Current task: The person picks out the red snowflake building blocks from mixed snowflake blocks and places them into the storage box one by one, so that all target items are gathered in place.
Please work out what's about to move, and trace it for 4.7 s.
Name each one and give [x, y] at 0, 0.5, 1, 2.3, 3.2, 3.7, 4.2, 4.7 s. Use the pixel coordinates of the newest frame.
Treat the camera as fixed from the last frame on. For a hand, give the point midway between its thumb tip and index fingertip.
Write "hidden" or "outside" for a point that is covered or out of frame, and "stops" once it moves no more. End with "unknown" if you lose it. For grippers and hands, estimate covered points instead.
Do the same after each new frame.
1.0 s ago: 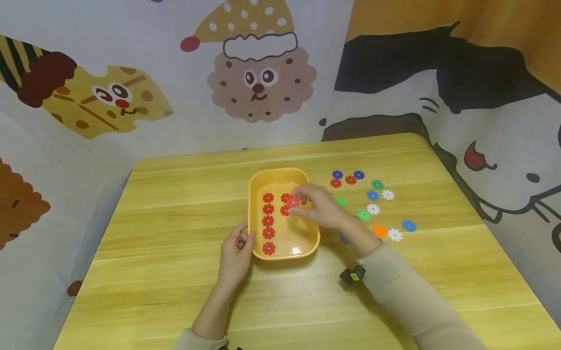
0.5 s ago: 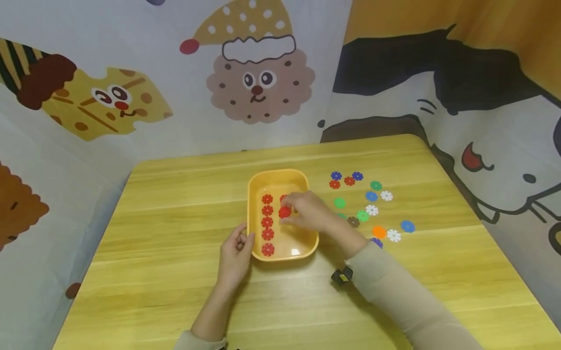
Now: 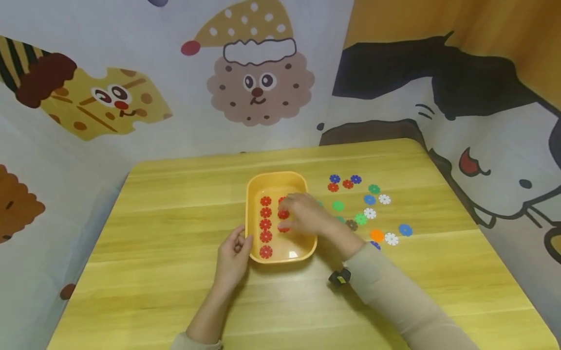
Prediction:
right hand: [280, 218] [316, 183] [330, 193] [334, 195] [335, 197] [335, 200] [333, 198] [321, 193]

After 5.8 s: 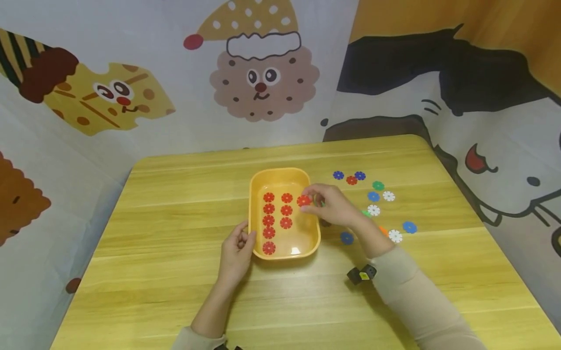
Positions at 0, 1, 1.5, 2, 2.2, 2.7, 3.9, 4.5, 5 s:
red snowflake block: [303, 201] [286, 220] [287, 227] [288, 232] stops
right hand: [303, 204] [285, 224] [286, 234] [288, 230] [290, 230] [288, 224] [346, 174] [352, 183] [349, 191]

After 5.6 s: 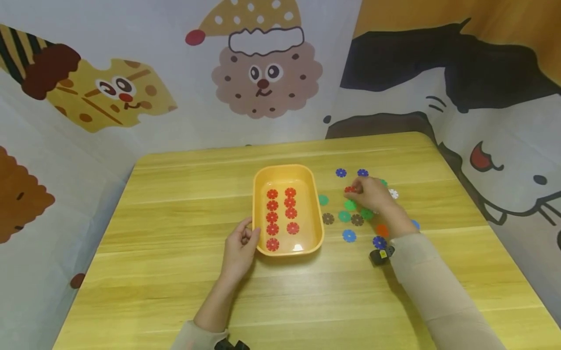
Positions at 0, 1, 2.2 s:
red snowflake block: [349, 190] [347, 191] [312, 203]
right hand: [351, 192] [344, 193] [309, 206]

